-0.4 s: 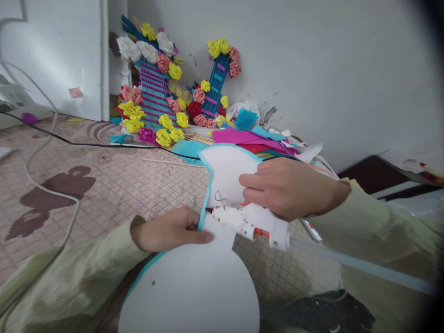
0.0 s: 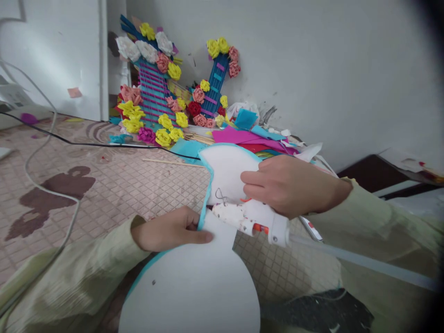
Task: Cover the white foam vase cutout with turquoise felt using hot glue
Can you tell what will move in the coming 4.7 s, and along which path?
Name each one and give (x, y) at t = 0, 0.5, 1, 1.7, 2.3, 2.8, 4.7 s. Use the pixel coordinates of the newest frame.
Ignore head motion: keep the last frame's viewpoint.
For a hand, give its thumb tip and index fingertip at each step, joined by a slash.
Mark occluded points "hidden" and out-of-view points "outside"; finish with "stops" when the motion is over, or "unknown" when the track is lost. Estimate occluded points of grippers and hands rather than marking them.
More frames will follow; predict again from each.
white foam vase cutout with turquoise felt: (207, 254) (206, 254) (208, 256) (208, 258) (210, 253) (210, 253) outside
white hot glue gun: (254, 218) (252, 212) (251, 206) (251, 205) (249, 223) (248, 230) (100, 176)
right hand: (253, 191)/(263, 197) (254, 187)/(262, 192) (255, 184)/(264, 190) (256, 188)/(265, 190) (253, 197)/(261, 202) (251, 207)/(258, 209) (188, 158)/(187, 156)

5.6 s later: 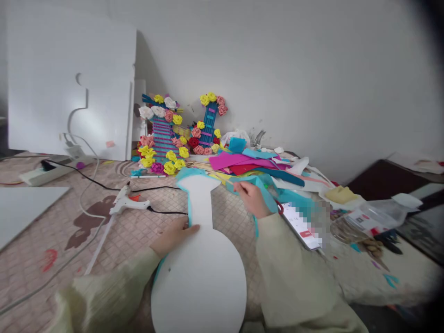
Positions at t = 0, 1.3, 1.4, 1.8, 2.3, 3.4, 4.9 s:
thin wooden skewer: (228, 182) (210, 215) (209, 216) (210, 210) (211, 205) (214, 218) (216, 222)
left hand: (203, 225)/(196, 233) (191, 235)/(190, 222) (191, 235)/(191, 222) (191, 235)/(190, 223) (192, 236)/(193, 230) (193, 236)/(192, 232) (197, 239)/(193, 232)
right hand: (236, 185)/(234, 193) (224, 214)/(230, 222) (223, 214)/(229, 222) (223, 211)/(228, 219) (223, 208)/(228, 216) (228, 218)/(234, 220) (230, 220)/(235, 220)

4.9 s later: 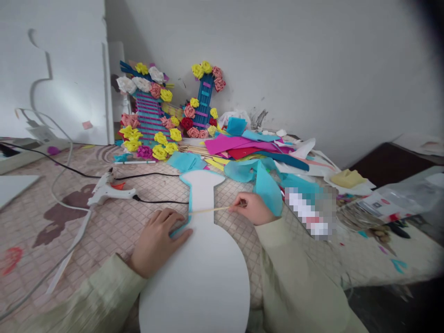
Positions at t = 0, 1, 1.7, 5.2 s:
thin wooden skewer: (212, 210) (215, 201) (213, 192) (232, 184)
right hand: (227, 208)/(233, 208) (233, 203)/(237, 204) (229, 199)/(231, 201) (239, 193)/(236, 190)

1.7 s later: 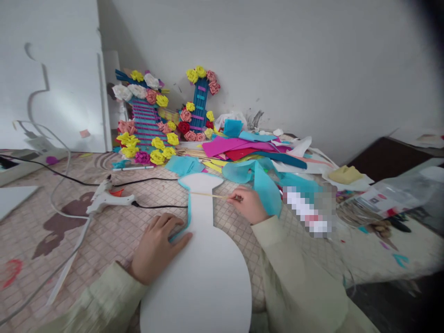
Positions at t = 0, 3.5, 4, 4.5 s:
thin wooden skewer: (212, 195) (230, 186) (229, 186) hidden
right hand: (228, 201)/(230, 203) (238, 195)/(234, 192) (237, 195)/(234, 194) (218, 205)/(217, 202)

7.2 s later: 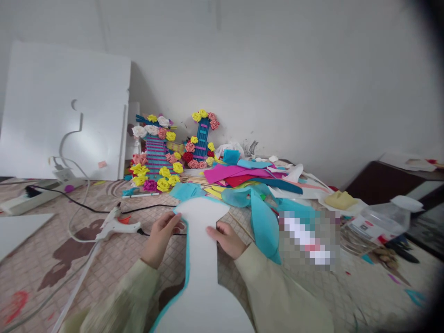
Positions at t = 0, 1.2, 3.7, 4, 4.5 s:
white foam vase cutout with turquoise felt: (203, 291) (201, 289) (205, 283) (209, 282) (210, 282)
white hot glue gun: (113, 226) (112, 226) (240, 208) stops
left hand: (181, 216)/(181, 216) (169, 317)/(175, 288) (186, 200)/(185, 201) (182, 207)/(181, 203) (195, 219)/(188, 202)
right hand: (207, 228)/(215, 237) (131, 232)/(144, 229) (217, 214)/(223, 214) (217, 214)/(223, 214) (219, 211)/(224, 210)

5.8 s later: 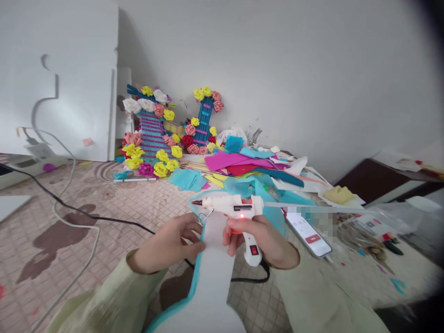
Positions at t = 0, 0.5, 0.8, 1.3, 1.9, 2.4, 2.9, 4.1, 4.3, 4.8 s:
white foam vase cutout with turquoise felt: (210, 300) (209, 305) (212, 306) (212, 306) (213, 307) (213, 306) (215, 307) (214, 313) stops
white hot glue gun: (236, 208) (233, 206) (232, 204) (238, 204) (229, 204) (228, 204) (228, 204) (230, 210) stops
right hand: (229, 221)/(226, 239) (223, 218)/(224, 239) (223, 216)/(225, 240) (228, 214)/(229, 233) (219, 217)/(226, 242) (219, 217)/(229, 244) (219, 218)/(233, 247) (224, 229)/(235, 246) (225, 232)/(234, 248) (227, 233)/(228, 239)

